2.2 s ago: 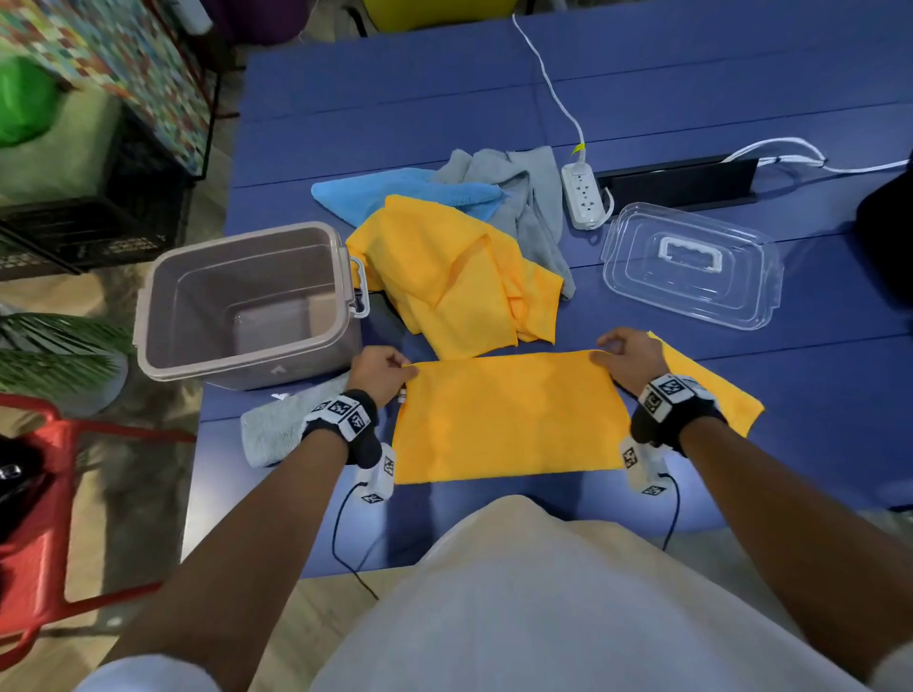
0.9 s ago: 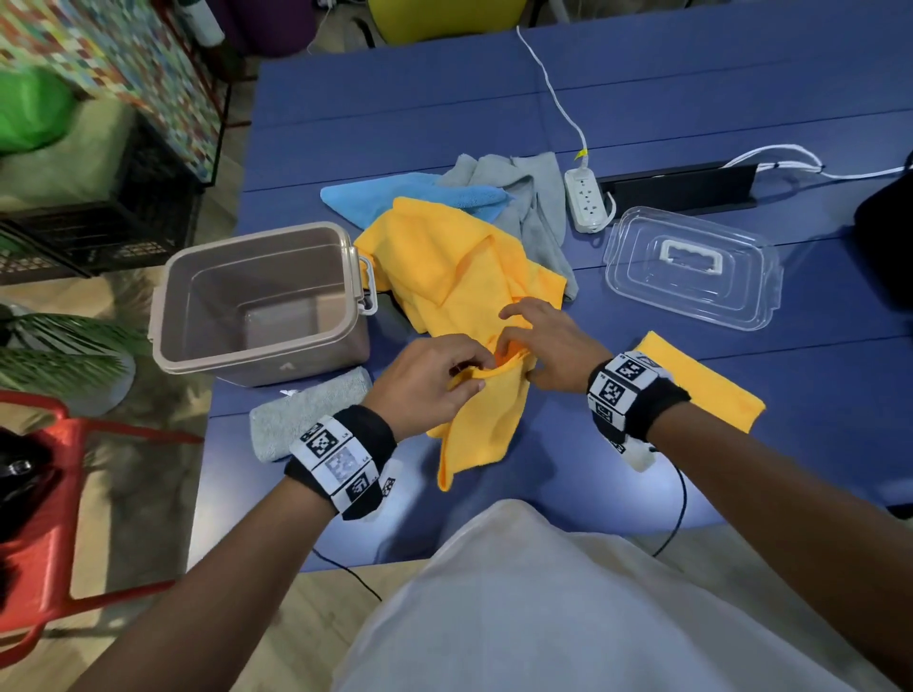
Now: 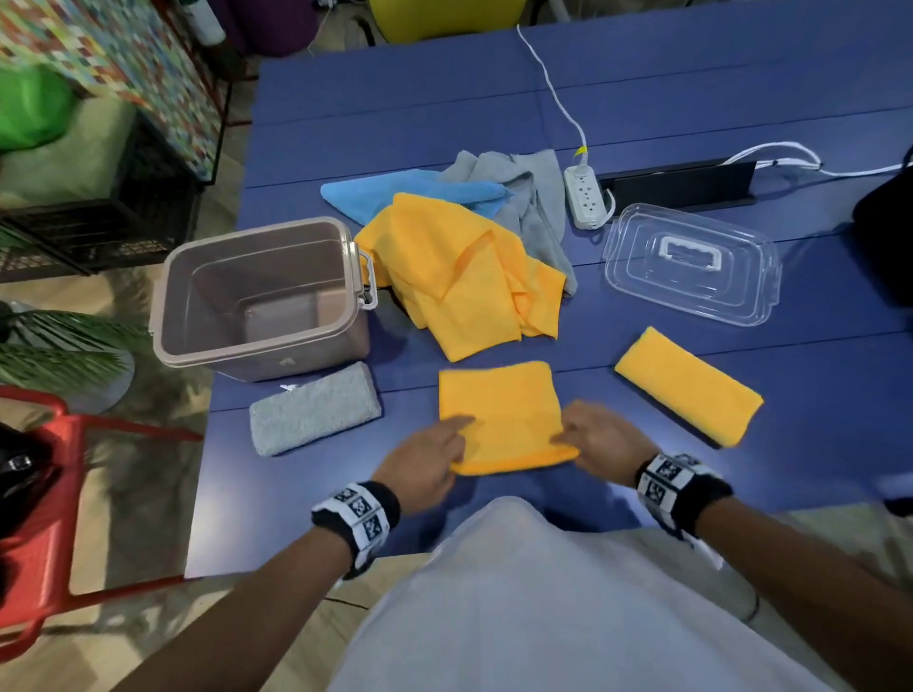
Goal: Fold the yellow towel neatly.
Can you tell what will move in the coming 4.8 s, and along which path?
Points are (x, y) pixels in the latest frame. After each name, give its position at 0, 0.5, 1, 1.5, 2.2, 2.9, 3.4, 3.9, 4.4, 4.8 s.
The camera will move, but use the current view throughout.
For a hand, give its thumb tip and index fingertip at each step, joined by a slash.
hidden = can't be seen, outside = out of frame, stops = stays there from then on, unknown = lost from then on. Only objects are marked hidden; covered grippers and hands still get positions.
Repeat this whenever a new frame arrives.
yellow towel: (502, 418) (511, 435) (513, 433) (506, 407) (510, 425) (510, 422) (520, 442) (705, 366) (702, 377) (694, 380)
left hand: (443, 466)/(453, 461) (442, 468)/(458, 448) (460, 436)/(452, 398) (485, 486)/(494, 422) (458, 449)/(458, 445) (460, 407)/(449, 388) (480, 422)/(485, 405) (645, 338)/(646, 312) (650, 359)/(680, 344) (554, 224)/(554, 207)
right hand: (589, 457)/(560, 441) (585, 488)/(559, 483) (558, 425)/(566, 393) (569, 490)/(559, 452) (574, 428)/(572, 434) (566, 402)/(574, 395) (544, 441)/(551, 421) (730, 381)/(741, 370) (716, 445)/(689, 389) (673, 337)/(648, 311)

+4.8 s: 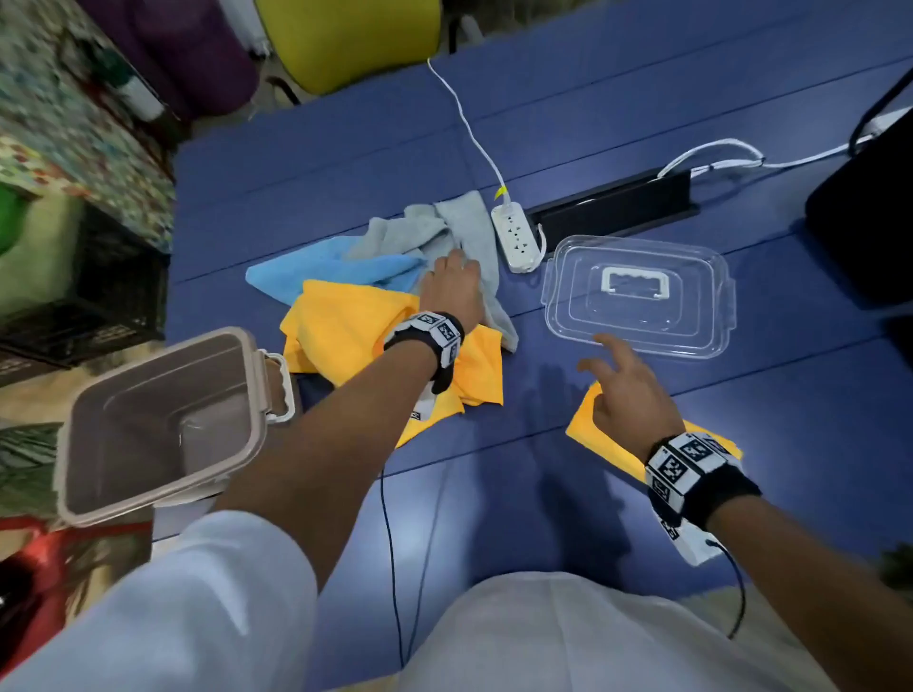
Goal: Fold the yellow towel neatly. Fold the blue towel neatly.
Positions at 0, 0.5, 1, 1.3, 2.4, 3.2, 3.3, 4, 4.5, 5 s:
blue towel: (347, 267) (353, 235) (259, 90) (352, 378) (447, 529) (452, 502) (452, 501) (452, 497) (446, 483) (446, 478)
left hand: (473, 289)/(471, 269) (313, 188)/(332, 184) outside (145, 316)/(169, 318) (332, 659)/(334, 674) (327, 477)/(325, 480) (330, 476)/(329, 472) (306, 475)/(321, 472) (308, 486)/(320, 462) (347, 595)/(355, 565)
right hand: (613, 402)/(584, 375) (489, 353)/(462, 351) (312, 265)/(343, 182) (416, 394)/(453, 373) (577, 630)/(574, 587) (531, 446)/(530, 441) (523, 445)/(522, 439) (539, 430)/(542, 422) (552, 414)/(542, 393) (571, 536)/(556, 524)

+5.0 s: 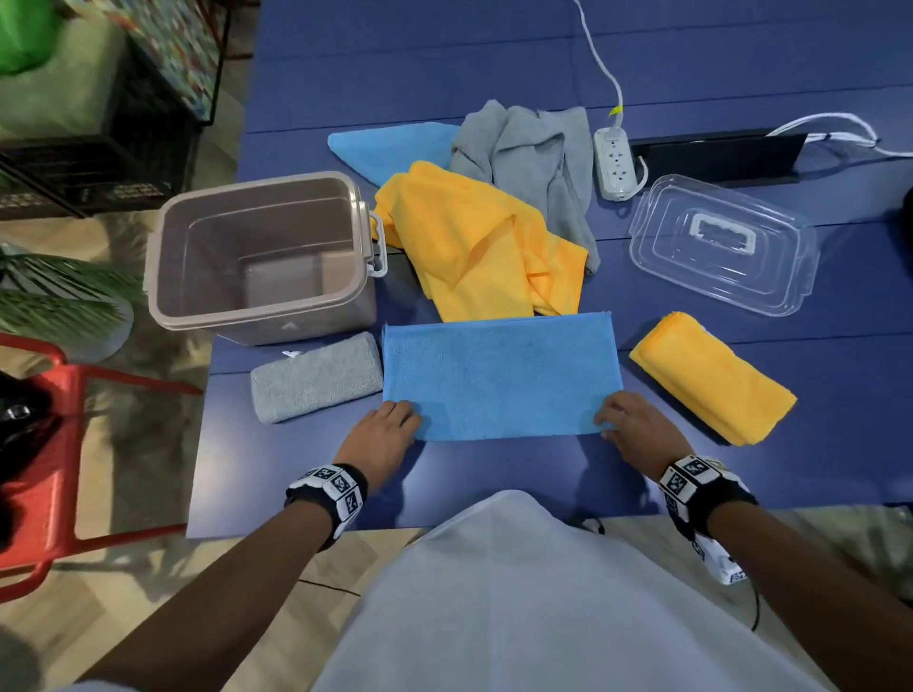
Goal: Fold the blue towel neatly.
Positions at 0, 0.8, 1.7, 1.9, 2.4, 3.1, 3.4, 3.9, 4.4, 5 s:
blue towel: (501, 377) (511, 422) (488, 415) (479, 411) (478, 415) (488, 326) (492, 425) (493, 427) (498, 401) (495, 411)
left hand: (399, 454)/(413, 429) (400, 447)/(384, 450) (450, 418)/(437, 398) (456, 415)/(455, 391) (476, 408)/(468, 349) (409, 361)/(421, 355) (428, 492)/(447, 475) (455, 392)/(456, 352) (435, 394)/(447, 377) (461, 447)/(474, 394)
right hand: (615, 445)/(605, 432) (611, 458)/(642, 468) (489, 411)/(492, 404) (471, 420)/(457, 402) (465, 406)/(463, 364) (560, 356)/(543, 338) (585, 485)/(565, 469) (519, 397)/(518, 344) (551, 387)/(544, 371) (514, 438)/(511, 425)

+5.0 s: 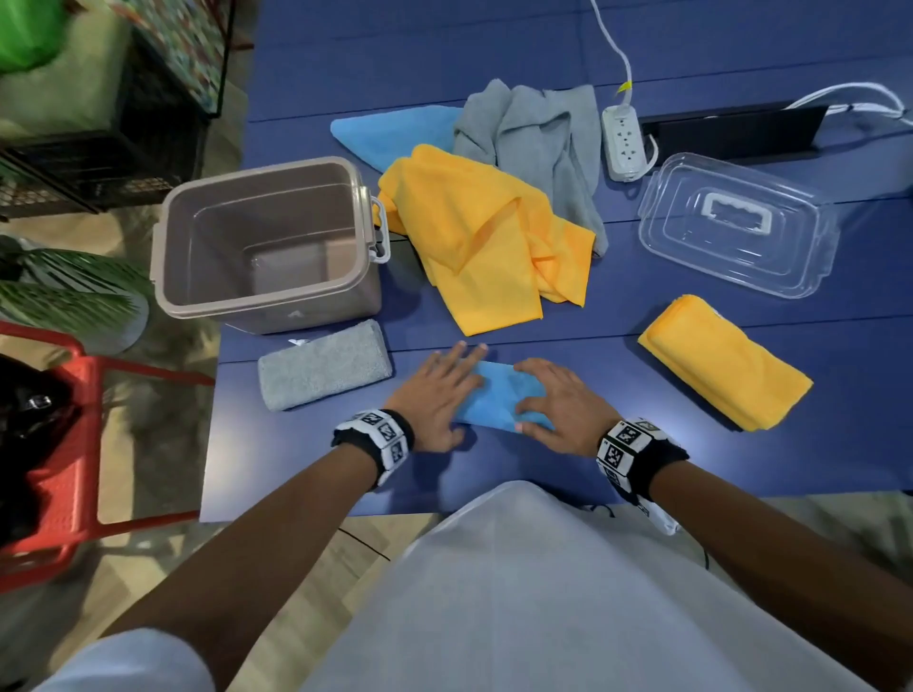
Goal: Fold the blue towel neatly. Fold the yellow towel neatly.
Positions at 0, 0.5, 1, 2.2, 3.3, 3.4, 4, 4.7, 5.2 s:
blue towel: (499, 397) (456, 410) (345, 443) (346, 453) stops
yellow towel: (482, 237) (482, 237) (482, 237) (490, 244) (548, 292) (550, 298) (531, 262) (529, 257) (605, 187)
left hand: (465, 433)/(478, 381) (450, 437)/(463, 391) (380, 467)/(371, 418) (462, 174)/(468, 183) (364, 150)/(355, 158) (375, 154)/(368, 156) (514, 141)/(525, 115) (519, 186)/(491, 195) (494, 258)/(484, 260)
right hand: (519, 424)/(516, 411) (499, 435)/(474, 394) (480, 361)/(466, 340) (515, 280)/(530, 285) (809, 108)/(787, 148) (777, 106)/(758, 153) (539, 129)/(529, 123) (569, 66)/(567, 66) outside

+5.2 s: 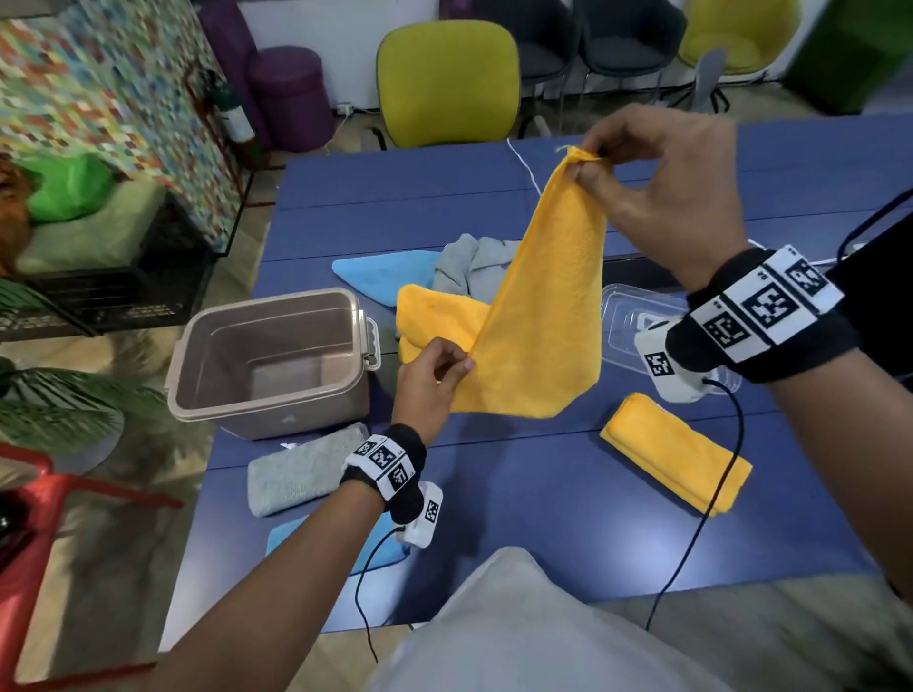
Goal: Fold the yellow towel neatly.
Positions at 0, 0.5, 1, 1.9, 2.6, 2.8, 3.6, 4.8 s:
yellow towel: (542, 307) (553, 286) (575, 287) (514, 348) (520, 410) (498, 405) (485, 418) (514, 357)
left hand: (470, 361)/(462, 362) (511, 364)/(508, 367) (505, 367)/(504, 359) (373, 350)/(366, 347) (441, 388)/(426, 397) (481, 394)/(472, 397) (478, 401)/(477, 385) (447, 375)/(469, 365)
right hand: (577, 158)/(579, 152) (586, 159)/(589, 156) (616, 147)/(619, 146) (656, 298)/(663, 292) (588, 369)/(597, 373) (515, 394)/(525, 397) (494, 425)/(474, 410) (563, 365)/(569, 356)

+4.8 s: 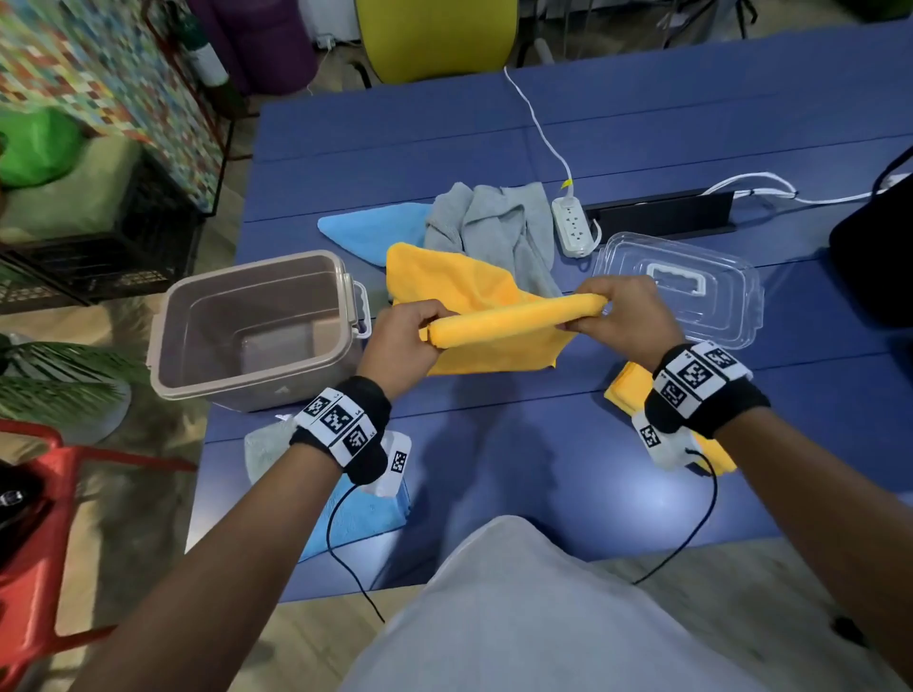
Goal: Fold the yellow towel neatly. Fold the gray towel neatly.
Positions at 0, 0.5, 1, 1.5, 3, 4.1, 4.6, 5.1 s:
yellow towel: (511, 322) (512, 461) (512, 440) (517, 454) (695, 393) stops
gray towel: (489, 228) (489, 228) (489, 228) (489, 228) (489, 228) (504, 230) (526, 194) (494, 247)
left hand: (438, 344)/(461, 334) (447, 506)/(473, 472) (453, 435)/(446, 447) (458, 444)/(476, 416) (665, 415)/(656, 385) (481, 220)/(472, 228) (568, 102)/(546, 136) (519, 166)/(491, 210)
right hand: (564, 328)/(570, 319) (578, 503)/(556, 471) (557, 419)/(574, 436) (548, 440)/(542, 406) (693, 418)/(697, 404) (516, 313)/(504, 305) (540, 199)/(555, 178) (502, 258)/(543, 191)

